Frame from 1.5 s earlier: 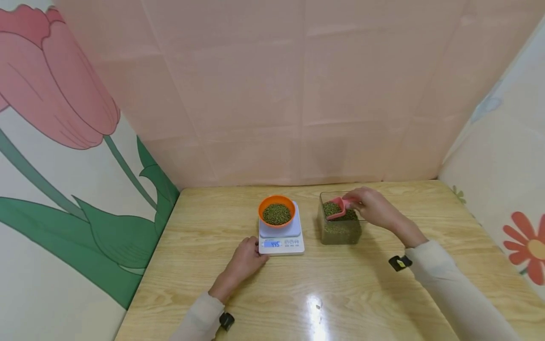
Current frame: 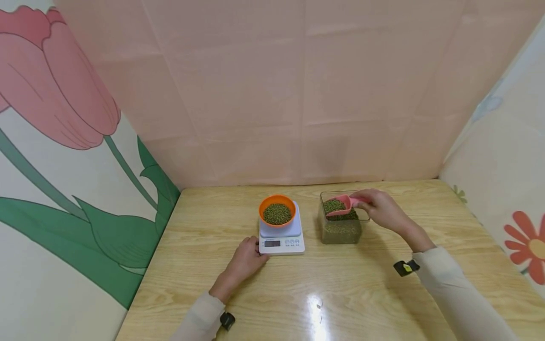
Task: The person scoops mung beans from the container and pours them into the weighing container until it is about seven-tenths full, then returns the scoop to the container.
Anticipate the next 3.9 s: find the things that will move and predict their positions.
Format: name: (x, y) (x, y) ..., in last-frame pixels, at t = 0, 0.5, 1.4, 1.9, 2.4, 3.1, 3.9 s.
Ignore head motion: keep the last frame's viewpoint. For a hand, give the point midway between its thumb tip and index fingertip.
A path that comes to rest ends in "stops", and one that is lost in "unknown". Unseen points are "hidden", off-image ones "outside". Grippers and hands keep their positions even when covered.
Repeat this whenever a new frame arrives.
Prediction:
pink plastic scoop: (340, 206) (342, 204) (345, 201) (346, 198) (343, 194) (327, 193) (306, 193)
right hand: (362, 201) (365, 198) (370, 197) (371, 194) (368, 191) (351, 190) (329, 191)

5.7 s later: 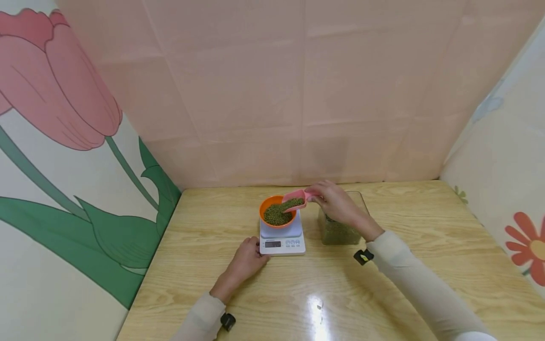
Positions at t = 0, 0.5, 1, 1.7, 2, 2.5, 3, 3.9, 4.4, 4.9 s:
pink plastic scoop: (296, 200) (295, 201) (295, 201) (296, 201) (296, 201) (297, 201) (301, 199) (320, 195) (332, 193) (342, 194)
right hand: (316, 196) (316, 195) (315, 198) (315, 197) (315, 197) (316, 197) (323, 195) (344, 190) (356, 189) (367, 190)

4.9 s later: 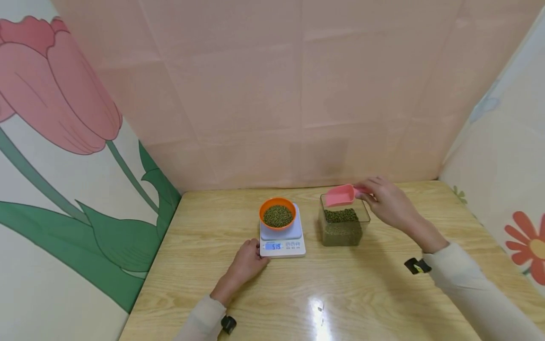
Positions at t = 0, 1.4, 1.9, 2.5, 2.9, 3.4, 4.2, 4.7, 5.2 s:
pink plastic scoop: (341, 195) (346, 206) (346, 209) (344, 210) (342, 210) (340, 211) (337, 212) stops
right hand: (366, 191) (366, 202) (364, 205) (361, 206) (358, 206) (355, 208) (353, 210) stops

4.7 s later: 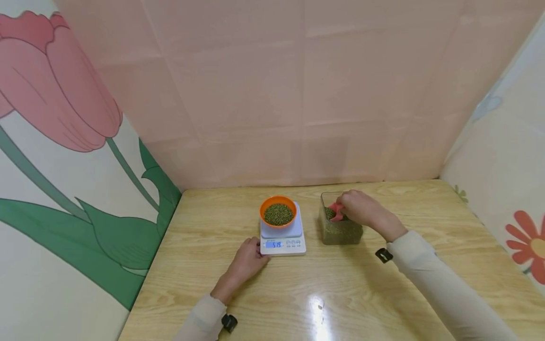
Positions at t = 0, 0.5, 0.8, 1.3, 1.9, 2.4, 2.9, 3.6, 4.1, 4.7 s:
right hand: (351, 212) (352, 210) (352, 210) (351, 210) (350, 208) (349, 206) (351, 204) (353, 204) (357, 203) (361, 202)

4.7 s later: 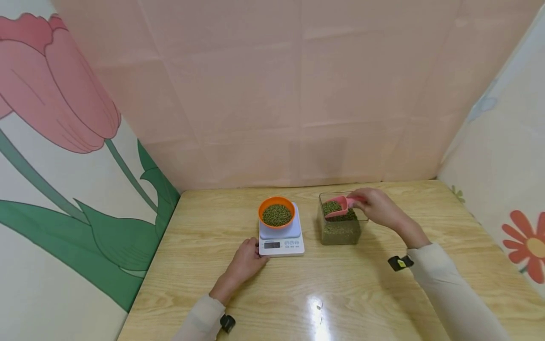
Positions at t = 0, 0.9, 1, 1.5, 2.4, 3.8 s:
pink plastic scoop: (337, 207) (339, 205) (340, 204) (341, 203) (343, 200) (312, 195)
right hand: (359, 202) (362, 200) (363, 199) (364, 199) (367, 196) (335, 191)

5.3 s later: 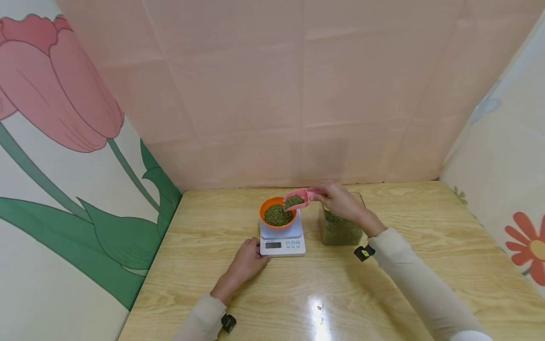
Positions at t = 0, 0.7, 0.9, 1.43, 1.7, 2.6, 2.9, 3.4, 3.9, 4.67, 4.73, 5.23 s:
pink plastic scoop: (298, 199) (297, 200) (297, 199) (296, 200) (296, 200) (296, 200) (297, 200) (297, 199) (303, 196) (321, 196) (322, 196) (336, 195)
right hand: (319, 196) (318, 196) (317, 195) (316, 196) (316, 196) (315, 196) (315, 195) (318, 196) (326, 193) (344, 191) (346, 191) (361, 192)

